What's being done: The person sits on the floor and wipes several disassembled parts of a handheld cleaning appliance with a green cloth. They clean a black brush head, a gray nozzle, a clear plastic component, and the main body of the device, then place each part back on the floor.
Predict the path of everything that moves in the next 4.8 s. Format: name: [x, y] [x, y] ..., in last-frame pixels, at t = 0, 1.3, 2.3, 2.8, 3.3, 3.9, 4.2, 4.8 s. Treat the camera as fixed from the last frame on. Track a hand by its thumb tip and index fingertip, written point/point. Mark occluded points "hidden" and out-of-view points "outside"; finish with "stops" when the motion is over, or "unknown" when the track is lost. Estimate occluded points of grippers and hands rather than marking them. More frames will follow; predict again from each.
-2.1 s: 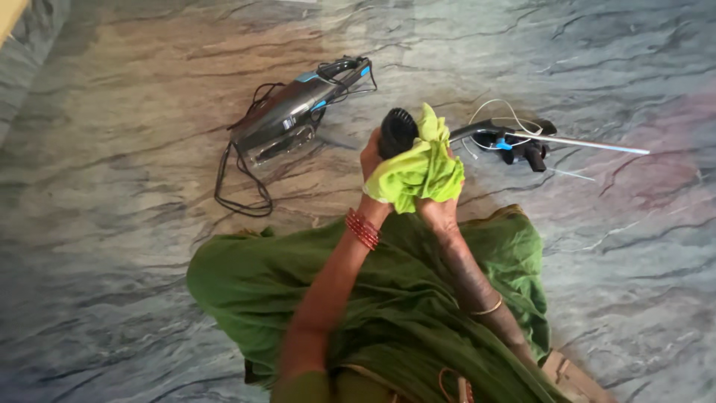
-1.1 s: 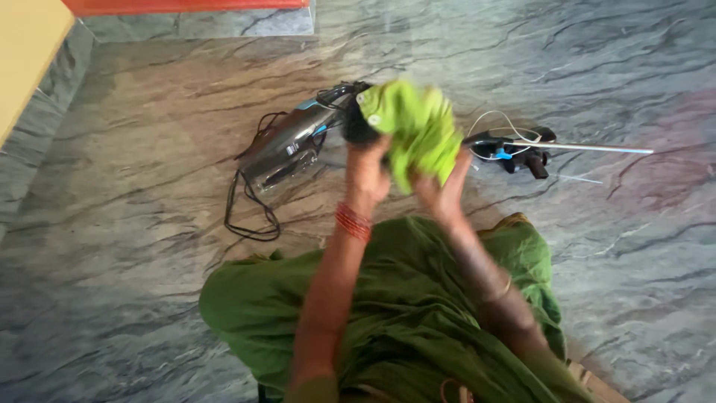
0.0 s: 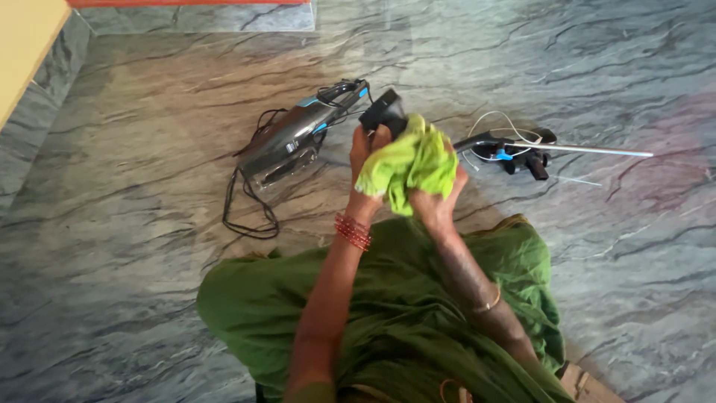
green cloth: [412, 163] [445, 141] [402, 160] [402, 163] [418, 181] [384, 223] [413, 210] [408, 216]
black round brush head: [385, 116] [407, 177] [385, 202] [378, 188] [371, 176] [376, 175] [392, 185] [390, 187]
left hand: [385, 132]/[387, 124] [398, 184]/[400, 158] [390, 191]/[393, 186] [374, 182]/[381, 166] [362, 177]/[373, 171] [372, 179]/[369, 163] [381, 191]/[384, 170] [384, 198]/[383, 177]
right hand: [420, 162]/[426, 142] [429, 156]/[454, 128] [402, 173]/[410, 142] [394, 184]/[406, 156] [405, 190]/[409, 175] [390, 223]/[395, 202] [401, 211]/[416, 190] [400, 220]/[407, 199]

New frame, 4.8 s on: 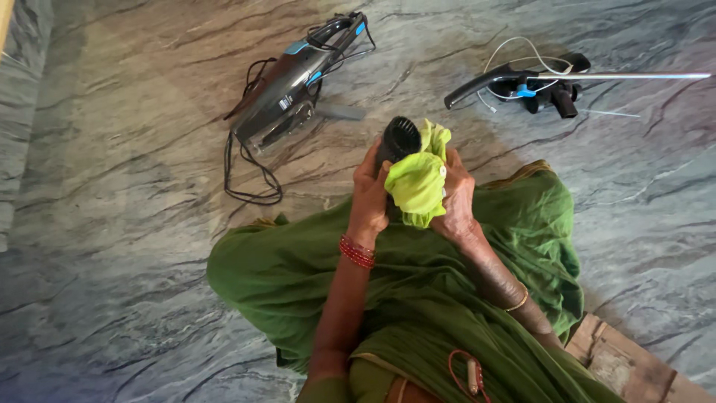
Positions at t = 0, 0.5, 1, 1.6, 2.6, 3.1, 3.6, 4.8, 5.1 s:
green cloth: [418, 179] [419, 177] [407, 188] [386, 227] [386, 220] [414, 231] [417, 222] [456, 191] [461, 190]
black round brush head: [398, 146] [402, 136] [386, 149] [357, 147] [349, 145] [380, 165] [386, 150] [404, 188] [407, 178]
left hand: [391, 159]/[389, 133] [410, 171]/[401, 137] [386, 156]/[400, 137] [343, 153]/[375, 121] [379, 148]/[374, 141] [375, 186]/[410, 161] [415, 175]/[417, 164] [405, 221]/[422, 189] [412, 205]/[421, 185]
right hand: [409, 184]/[417, 160] [415, 181]/[420, 148] [410, 187]/[412, 145] [388, 231]/[391, 197] [403, 208]/[398, 175] [402, 222]/[404, 189] [409, 205]/[415, 187] [443, 166]/[435, 153] [452, 160]/[445, 150]

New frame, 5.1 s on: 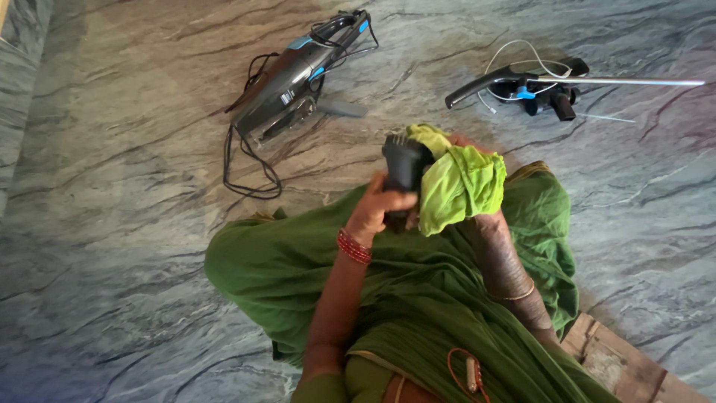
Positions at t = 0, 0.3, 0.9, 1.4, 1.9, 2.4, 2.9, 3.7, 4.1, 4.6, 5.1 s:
green cloth: [459, 184] [449, 175] [447, 181] [456, 195] [392, 214] [397, 213] [456, 175] [487, 151] [487, 150] [479, 151] [511, 150]
black round brush head: [404, 171] [411, 152] [398, 148] [404, 171] [364, 153] [362, 149] [482, 101] [531, 106] [536, 106] [534, 122] [532, 121]
left hand: [409, 198]/[418, 178] [396, 163]/[411, 152] [395, 166]/[395, 145] [397, 185]/[406, 156] [362, 173]/[364, 151] [378, 165]/[366, 139] [396, 190]/[385, 167] [360, 208]/[356, 205] stops
right hand: [450, 152]/[443, 143] [460, 145]/[455, 138] [437, 149]/[430, 144] [431, 170]/[437, 144] [405, 184]/[399, 165] [383, 203]/[386, 179] [474, 147]/[471, 149] [521, 128]/[514, 129] [530, 131]/[520, 135] [512, 128]/[502, 127] [569, 139]/[552, 130]

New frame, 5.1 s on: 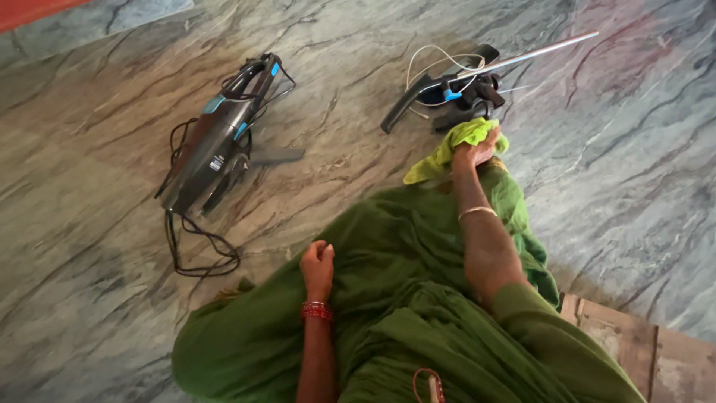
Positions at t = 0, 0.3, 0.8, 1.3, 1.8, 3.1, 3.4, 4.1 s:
green cloth: [454, 147] [452, 138] [439, 134] [410, 180] [393, 181] [389, 180] [393, 176] [345, 240]
black round brush head: [464, 115] [457, 112] [442, 90] [429, 99] stops
gray crevice nozzle: [277, 157] [277, 157] [277, 157] [277, 157] [277, 157] [260, 238] [274, 227] hidden
left hand: [329, 246]/[324, 243] [330, 247]/[325, 244] [329, 248]/[324, 246] [320, 242]/[314, 244] [234, 235]/[213, 229] [293, 222]/[291, 217] [278, 233]/[269, 226] [315, 210]/[325, 198]
right hand: [502, 125]/[485, 119] [493, 112]/[470, 110] [463, 89]/[446, 92] [408, 166]/[404, 163] [389, 191]/[389, 168] [385, 188]/[384, 167] [392, 186]/[399, 173] [345, 244]/[344, 212]

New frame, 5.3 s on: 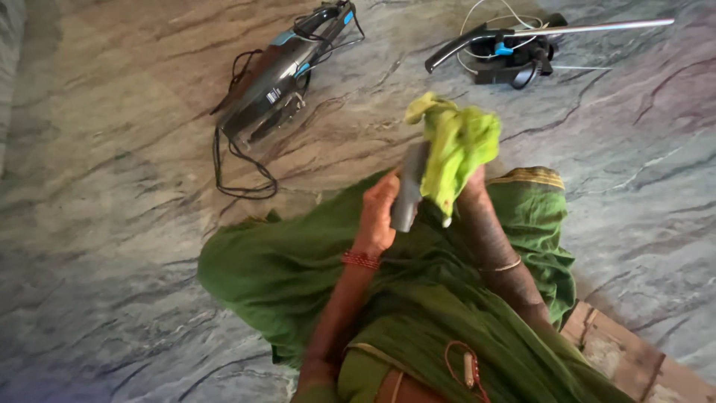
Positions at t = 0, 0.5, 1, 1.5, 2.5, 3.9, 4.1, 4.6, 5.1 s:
green cloth: [456, 148] [415, 205] [395, 193] [453, 184] [463, 122] [456, 144] [434, 171] [502, 90] [392, 212]
gray crevice nozzle: [411, 186] [387, 149] [382, 132] [387, 173] [403, 165] [424, 134] [408, 113] [400, 143] [356, 135]
left hand: [392, 181]/[406, 166] [373, 155]/[385, 156] [373, 170]/[384, 164] [381, 172]/[391, 167] [394, 166]/[402, 150] [413, 162]/[424, 143] [392, 145]/[407, 149] [381, 137]/[405, 139] [343, 129]/[362, 135]
right hand: [466, 130]/[455, 120] [405, 206]/[411, 181] [422, 193]/[417, 172] [466, 154]/[446, 139] [459, 78]/[467, 56] [454, 131]/[475, 105] [435, 152]/[448, 127] [510, 80]/[520, 56] [401, 199]/[396, 177]

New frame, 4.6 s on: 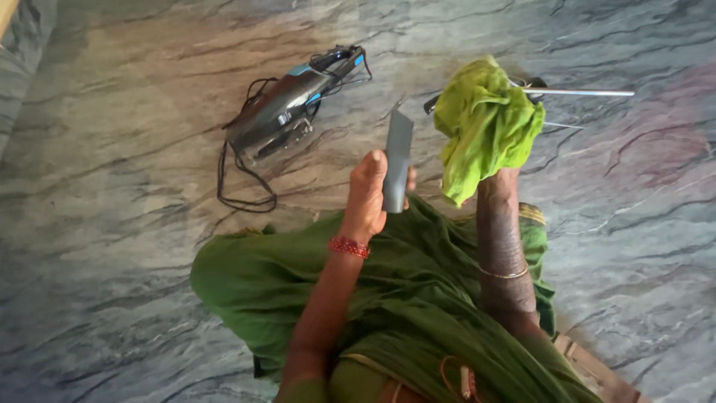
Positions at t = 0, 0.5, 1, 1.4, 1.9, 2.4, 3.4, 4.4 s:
green cloth: [486, 125] [385, 227] [383, 224] [396, 185] [423, 141] [405, 182] [448, 143] [380, 252]
gray crevice nozzle: [397, 160] [357, 153] [362, 166] [376, 148] [379, 175] [372, 180] [442, 271] [347, 160]
left hand: [380, 155]/[400, 159] [344, 148]/[361, 155] [358, 156]/[370, 163] [368, 166]/[375, 152] [373, 162]/[382, 157] [360, 166]/[370, 164] [449, 292]/[462, 256] [359, 137]/[338, 126]
right hand: [492, 116]/[500, 98] [394, 215]/[390, 194] [396, 195]/[385, 191] [403, 170]/[401, 156] [467, 131]/[437, 117] [404, 176]/[408, 160] [451, 125]/[438, 117] [357, 247]/[354, 235]

